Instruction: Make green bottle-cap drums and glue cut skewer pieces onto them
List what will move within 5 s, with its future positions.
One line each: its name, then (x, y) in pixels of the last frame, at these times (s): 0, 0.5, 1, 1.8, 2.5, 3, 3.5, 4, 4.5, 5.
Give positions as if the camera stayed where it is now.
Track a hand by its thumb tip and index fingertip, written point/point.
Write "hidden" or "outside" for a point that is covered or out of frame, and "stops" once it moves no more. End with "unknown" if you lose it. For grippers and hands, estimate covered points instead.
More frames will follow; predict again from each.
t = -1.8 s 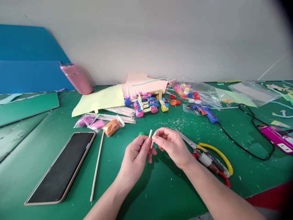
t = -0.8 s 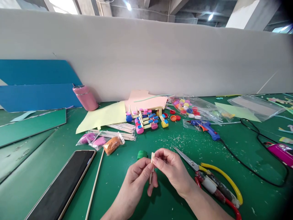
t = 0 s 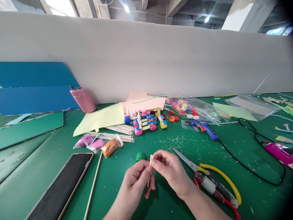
scissors with red and yellow handles: (205, 180) (205, 180) (205, 180) (205, 180) (205, 180) (205, 180) (205, 180) (204, 178) (193, 185) (187, 192)
short wooden skewer piece: (152, 161) (154, 162) (156, 164) (158, 160) (158, 159) (144, 165) (152, 180) stops
medium wooden skewer piece: (150, 170) (150, 172) (154, 172) (155, 166) (155, 165) (134, 148) (141, 152) (150, 157) (147, 155) (147, 156)
left hand: (155, 165)/(156, 176) (156, 166)/(156, 179) (157, 166)/(160, 177) (158, 167)/(164, 173) (158, 166)/(163, 173) (137, 155)/(142, 159) (143, 159)/(147, 164) (150, 167)/(155, 170) (146, 162)/(151, 169) (146, 164)/(152, 169)
right hand: (150, 161)/(152, 166) (150, 161)/(153, 166) (152, 157)/(157, 165) (155, 152)/(159, 159) (155, 152)/(158, 159) (148, 174)/(151, 178) (163, 173)/(162, 169) (214, 190)/(207, 173) (194, 197)/(190, 171) (192, 216)/(182, 173)

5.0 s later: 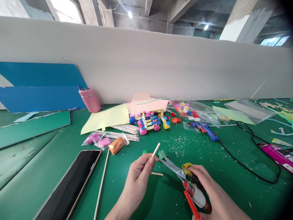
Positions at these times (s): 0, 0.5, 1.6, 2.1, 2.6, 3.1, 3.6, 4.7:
scissors with red and yellow handles: (190, 186) (189, 185) (184, 183) (182, 180) (183, 186) (184, 186) (185, 186) (186, 184)
medium wooden skewer piece: (155, 152) (165, 160) (163, 160) (160, 157) (162, 159) (163, 161) (162, 161) (163, 158)
left hand: (155, 158)/(160, 163) (162, 164)/(167, 172) (160, 164)/(165, 174) (157, 162)/(161, 171) (159, 163)/(163, 172) (159, 165)/(163, 171) (158, 166)/(161, 171) (159, 164)/(162, 169)
right hand: (196, 207)/(186, 169) (188, 205)/(185, 168) (183, 194)/(182, 177) (183, 200)/(178, 174) (185, 202)/(179, 178) (184, 201)/(180, 183) (188, 201)/(181, 184) (184, 191)/(183, 183)

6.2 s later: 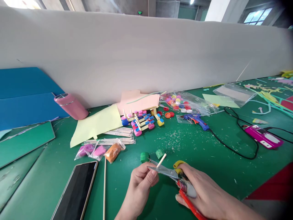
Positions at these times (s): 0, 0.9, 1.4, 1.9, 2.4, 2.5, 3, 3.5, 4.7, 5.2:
medium wooden skewer piece: (160, 162) (161, 164) (160, 161) (161, 164) (159, 161) (159, 161) (156, 160) (157, 161) (162, 157) (160, 154)
left hand: (156, 170)/(160, 176) (157, 172)/(160, 177) (156, 170)/(159, 174) (155, 172)/(160, 175) (155, 170)/(159, 172) (154, 170)/(158, 172) (151, 168)/(156, 177) (152, 168)/(157, 177) (157, 164)/(159, 175) (158, 163)/(157, 174)
right hand: (180, 195)/(182, 182) (180, 197)/(184, 187) (179, 196)/(180, 182) (181, 193)/(181, 186) (175, 192)/(181, 182) (174, 192)/(181, 182) (174, 193)/(178, 181) (176, 195)/(180, 184) (181, 196)/(181, 183) (179, 186)/(180, 183)

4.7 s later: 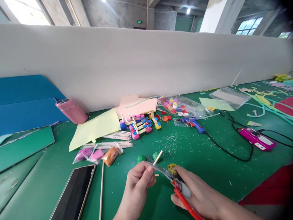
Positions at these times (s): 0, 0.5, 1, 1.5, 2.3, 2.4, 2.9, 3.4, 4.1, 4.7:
scissors with red and yellow handles: (179, 185) (175, 177) (171, 177) (172, 179) (173, 181) (173, 181) (174, 183) (173, 182) (174, 183) (170, 180)
left hand: (152, 166)/(154, 176) (153, 165)/(152, 176) (148, 167)/(152, 174) (150, 169)/(154, 173) (151, 172)/(153, 183) (150, 171)/(152, 183) (150, 170)/(156, 180) (150, 170)/(153, 178) (152, 170)/(151, 184) (150, 171)/(152, 179)
right hand: (175, 198)/(176, 185) (173, 188)/(175, 185) (170, 196)/(174, 182) (170, 192)/(174, 181) (171, 195)/(175, 184) (171, 196)/(174, 183) (173, 195)/(175, 186) (172, 198)/(174, 183) (173, 191)/(176, 185) (169, 195)/(173, 181)

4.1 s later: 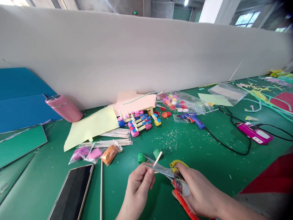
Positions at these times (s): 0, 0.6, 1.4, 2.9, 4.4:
scissors with red and yellow handles: (179, 182) (175, 180) (181, 180) (188, 161) (188, 161)
medium wooden skewer piece: (157, 160) (153, 158) (150, 157) (155, 160) (151, 168)
left hand: (154, 169)/(154, 183) (152, 170)/(154, 177) (147, 164)/(150, 171) (155, 167)/(159, 158) (151, 170)/(156, 176)
right hand: (176, 188)/(178, 182) (172, 193)/(176, 179) (182, 197)/(179, 178) (155, 165)/(157, 180) (170, 156)/(167, 167)

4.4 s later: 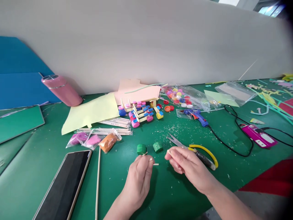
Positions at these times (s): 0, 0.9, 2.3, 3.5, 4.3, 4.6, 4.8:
scissors with red and yellow handles: (197, 155) (197, 155) (193, 178) (176, 169) (178, 163) stops
medium wooden skewer piece: (151, 159) (155, 158) (136, 155) (139, 150) (146, 158) stops
short wooden skewer tip: (168, 152) (157, 156) (141, 153) (145, 149) (152, 156) (151, 156) hidden
left hand: (151, 162)/(155, 169) (158, 162)/(163, 165) (144, 158)/(146, 157) (146, 149)/(148, 153) (151, 157)/(153, 159) (150, 158)/(153, 160) (151, 159)/(153, 161)
right hand: (172, 150)/(168, 160) (157, 158)/(160, 170) (191, 173)/(187, 157) (175, 182)/(174, 158) (181, 190)/(176, 169) (183, 191)/(176, 170) (183, 192)/(177, 173)

